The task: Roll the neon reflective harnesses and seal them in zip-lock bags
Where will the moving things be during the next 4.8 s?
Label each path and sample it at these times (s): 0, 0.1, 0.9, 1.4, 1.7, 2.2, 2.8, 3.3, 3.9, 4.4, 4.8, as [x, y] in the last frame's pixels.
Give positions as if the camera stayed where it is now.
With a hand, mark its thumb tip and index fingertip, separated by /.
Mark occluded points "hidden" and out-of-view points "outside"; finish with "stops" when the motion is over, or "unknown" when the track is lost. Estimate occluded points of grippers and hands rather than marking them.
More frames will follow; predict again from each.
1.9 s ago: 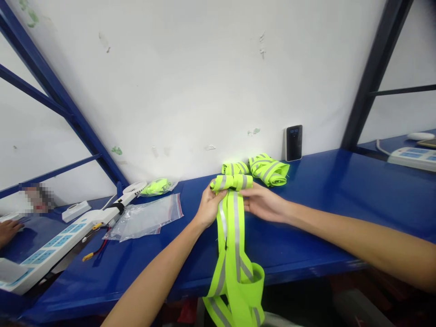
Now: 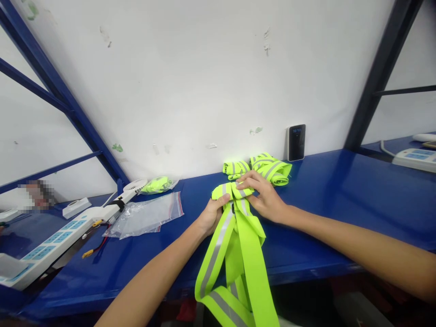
neon reflective harness: [235, 232] [235, 232] [230, 218] [233, 214] [234, 212] [233, 212] [231, 216] [233, 217] [239, 192] [242, 184] [240, 187]
left hand: [235, 195]/[238, 188] [231, 191]/[237, 187] [233, 194]/[234, 190] [241, 203]/[239, 198] [242, 206]/[239, 195] [241, 205]/[238, 194] [239, 205]/[237, 194] [240, 205]/[235, 192] [224, 192]/[230, 182] [233, 192]/[236, 193] [232, 194]/[233, 197]
right hand: [247, 191]/[238, 191] [249, 192]/[238, 192] [237, 191]/[232, 177] [239, 190]/[234, 175] [241, 187]/[237, 168] [242, 189]/[238, 169] [245, 198]/[229, 190] [236, 204]/[230, 194] [241, 191]/[244, 167] [245, 183]/[252, 163] [242, 187]/[247, 167]

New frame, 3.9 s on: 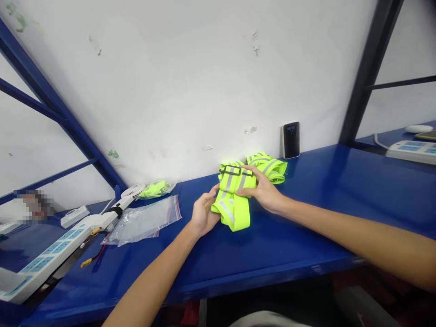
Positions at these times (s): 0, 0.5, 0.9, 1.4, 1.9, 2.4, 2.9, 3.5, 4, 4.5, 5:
neon reflective harness: [234, 193] [238, 185] [236, 188] [235, 190] [234, 190] [233, 194] [228, 199] [234, 193] [235, 201] [236, 202] [237, 212]
left hand: [219, 194]/[225, 183] [228, 194]/[232, 194] [228, 195]/[230, 198] [232, 198]/[235, 191] [235, 201]/[235, 192] [236, 205]/[235, 195] [228, 201]/[220, 184] [218, 201]/[238, 204] [229, 196]/[231, 187] [236, 199]/[233, 192] [238, 207]/[232, 197]
right hand: [236, 192]/[238, 168] [240, 184]/[246, 163] [237, 188]/[241, 167] [238, 188]/[240, 166] [237, 191]/[238, 167] [236, 195]/[233, 174] [236, 206]/[224, 188] [238, 199]/[230, 184] [235, 188]/[233, 194] [237, 183]/[231, 189] [229, 194]/[232, 198]

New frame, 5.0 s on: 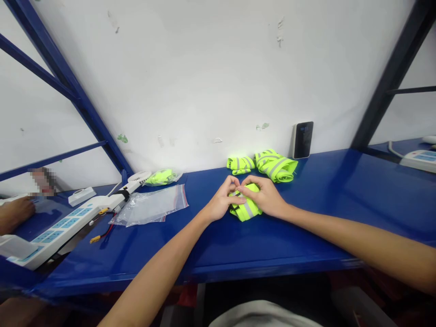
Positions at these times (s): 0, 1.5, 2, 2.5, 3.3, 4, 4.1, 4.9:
neon reflective harness: [246, 203] [262, 174] [252, 187] [249, 188] [244, 188] [222, 195] [221, 194] [230, 200]
clear zip-lock bag: [154, 203] [239, 189] [224, 195] [223, 195] [221, 190] [232, 194] [232, 193] [237, 197]
left hand: [247, 199]/[241, 188] [249, 197]/[255, 164] [260, 204]/[258, 169] [253, 202]/[257, 171] [251, 200]/[254, 175] [262, 206]/[273, 186] [264, 208]/[274, 187] [237, 193]/[233, 190]
right hand: [239, 186]/[241, 190] [264, 158]/[260, 166] [253, 168]/[250, 173] [250, 177]/[246, 177] [249, 189]/[247, 174] [250, 195]/[254, 196] [249, 195]/[254, 196] [247, 205]/[244, 202]

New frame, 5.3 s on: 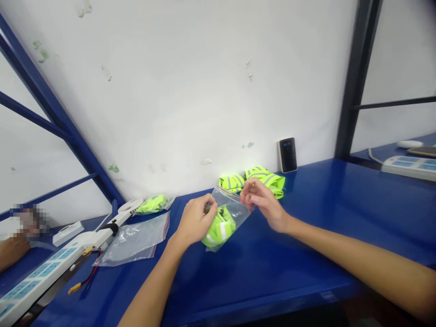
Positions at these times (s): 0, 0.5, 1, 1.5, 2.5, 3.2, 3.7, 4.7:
neon reflective harness: [219, 226] [230, 237] [236, 248] [259, 261] [259, 258] [257, 261] [258, 264] [245, 256]
clear zip-lock bag: [224, 219] [228, 235] [233, 250] [260, 259] [258, 258] [256, 261] [257, 263] [246, 254]
left hand: [215, 204]/[214, 212] [223, 209]/[223, 205] [222, 219]/[222, 223] [234, 220]/[231, 224] [232, 215]/[233, 219] [234, 217]/[234, 221] [233, 216]/[231, 224] [228, 217]/[228, 220]
right hand: [246, 198]/[244, 194] [236, 205]/[242, 205] [249, 223]/[236, 214] [241, 212]/[234, 215] [237, 217]/[237, 219] stops

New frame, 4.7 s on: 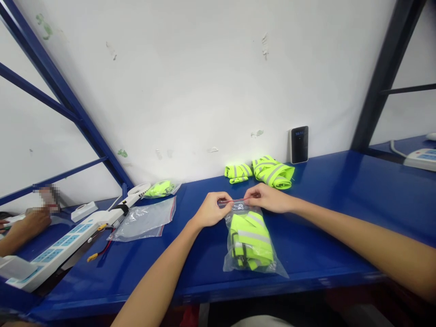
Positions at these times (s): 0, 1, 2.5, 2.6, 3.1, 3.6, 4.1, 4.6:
neon reflective harness: [251, 240] [249, 244] [233, 251] [229, 248] [190, 184] stops
clear zip-lock bag: [251, 238] [250, 242] [233, 247] [228, 241] [191, 184] [195, 183] stops
neon reflective harness: [238, 172] [238, 172] [238, 172] [238, 172] [238, 172] [235, 176] [234, 210] [236, 211]
left hand: [234, 204]/[235, 207] [233, 206]/[234, 209] [215, 199]/[210, 210] [208, 196]/[205, 205] [167, 194]/[167, 202] [213, 207]/[212, 210] [234, 212]/[233, 194] [236, 220]/[233, 197]
right hand: [245, 202]/[246, 208] [241, 205]/[242, 209] [259, 249]/[221, 244] [254, 242]/[220, 243] [196, 187]/[193, 175] [232, 180]/[230, 171] [244, 205]/[236, 193] [252, 218]/[232, 198]

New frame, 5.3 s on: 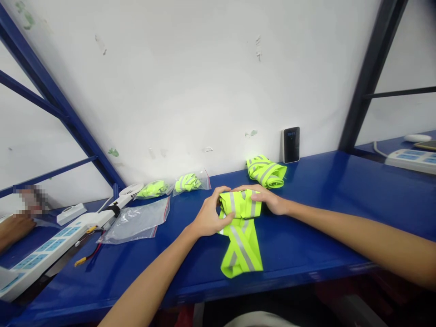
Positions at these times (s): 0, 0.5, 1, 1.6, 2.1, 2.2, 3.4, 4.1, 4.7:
neon reflective harness: [240, 223] [225, 222] [240, 230] [240, 232] [243, 237] [242, 234] [238, 235] [236, 233] [236, 229]
left hand: [233, 214]/[231, 190] [217, 193]/[221, 188] [225, 209]/[214, 177] [217, 191]/[215, 184] [213, 186]/[230, 188] [224, 196]/[225, 182] [219, 190]/[224, 196] [221, 191]/[222, 188] [222, 184]/[224, 178]
right hand: [250, 196]/[233, 192] [244, 206]/[230, 189] [241, 188]/[234, 186] [251, 202]/[238, 171] [239, 194]/[236, 194] [239, 188]/[239, 194] [237, 192]/[232, 184] [232, 190]/[229, 183] [233, 184]/[228, 175]

